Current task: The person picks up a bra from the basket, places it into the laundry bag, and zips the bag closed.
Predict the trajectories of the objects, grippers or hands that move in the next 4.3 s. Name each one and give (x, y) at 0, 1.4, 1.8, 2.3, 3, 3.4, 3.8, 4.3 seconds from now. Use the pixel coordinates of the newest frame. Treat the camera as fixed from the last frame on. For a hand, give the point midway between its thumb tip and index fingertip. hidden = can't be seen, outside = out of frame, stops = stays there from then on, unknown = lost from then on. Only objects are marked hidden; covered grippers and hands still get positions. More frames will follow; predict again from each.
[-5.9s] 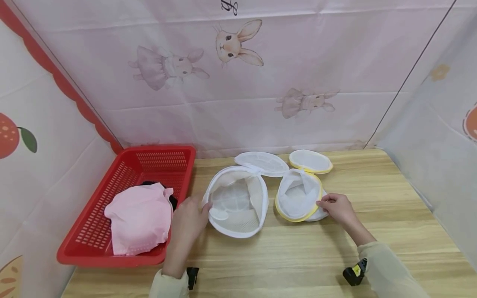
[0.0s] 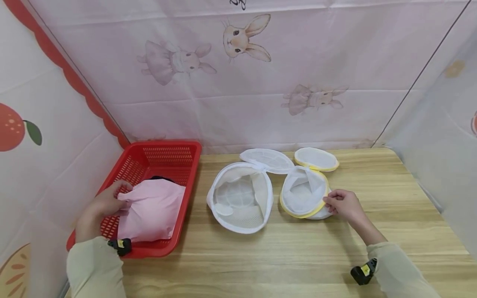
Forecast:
left hand: (133, 197) (134, 197) (132, 196) (136, 205) (136, 206) (136, 204) (131, 197) unknown

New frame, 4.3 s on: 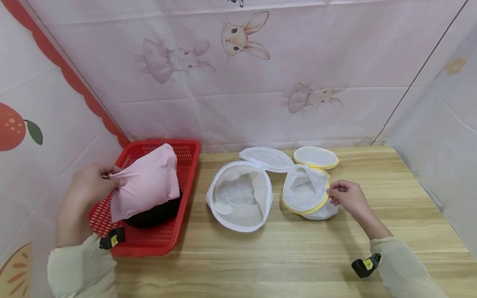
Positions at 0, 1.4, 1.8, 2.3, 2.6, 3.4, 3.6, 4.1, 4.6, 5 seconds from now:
pink bra: hidden (238, 143) (260, 146) (282, 155) (293, 161) (304, 183) stops
yellow-rimmed mesh laundry bag: (308, 191) (309, 192) (309, 192) (310, 192) (311, 195) (314, 201) (314, 201) (316, 201) (321, 196) (322, 194)
right hand: (324, 189) (326, 187) (326, 187) (326, 186) (326, 186) (325, 184) (324, 184) (324, 183) (330, 172) (324, 169)

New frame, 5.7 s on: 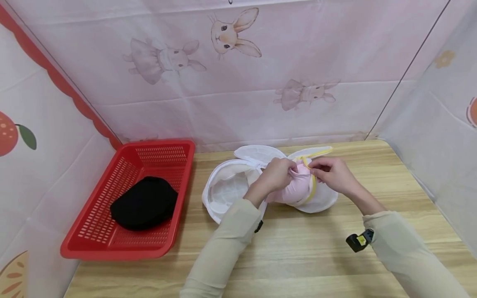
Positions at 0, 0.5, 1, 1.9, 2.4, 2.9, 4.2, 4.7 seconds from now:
pink bra: (296, 185) (295, 191) (298, 193) (309, 179) (314, 178) (315, 180) (316, 188) (317, 188)
left hand: (287, 176) (293, 173) (299, 169) (276, 178) (281, 197) (289, 190) (289, 172) (289, 174)
right hand: (305, 170) (299, 171) (300, 172) (328, 164) (335, 162) (336, 164) (323, 194) (322, 187)

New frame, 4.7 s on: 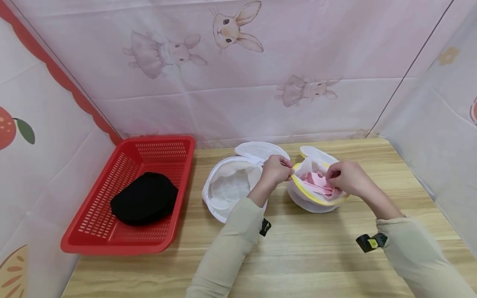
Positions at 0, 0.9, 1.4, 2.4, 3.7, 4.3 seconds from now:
left hand: (290, 171) (285, 170) (284, 170) stops
right hand: (323, 184) (321, 183) (335, 180) (342, 173) (340, 171) (349, 157)

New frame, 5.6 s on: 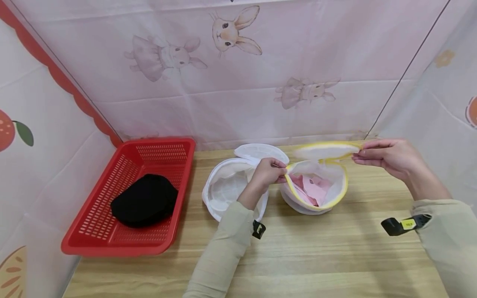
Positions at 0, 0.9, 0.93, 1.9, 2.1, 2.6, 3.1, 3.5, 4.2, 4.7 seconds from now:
left hand: (283, 170) (282, 169) (282, 169) (283, 178) (282, 178) (280, 175) (279, 179) (280, 180) (280, 182) (281, 178)
right hand: (355, 151) (344, 170) (343, 171) (337, 179) (335, 182) (332, 189) (329, 188) (326, 187) (331, 181) (335, 180)

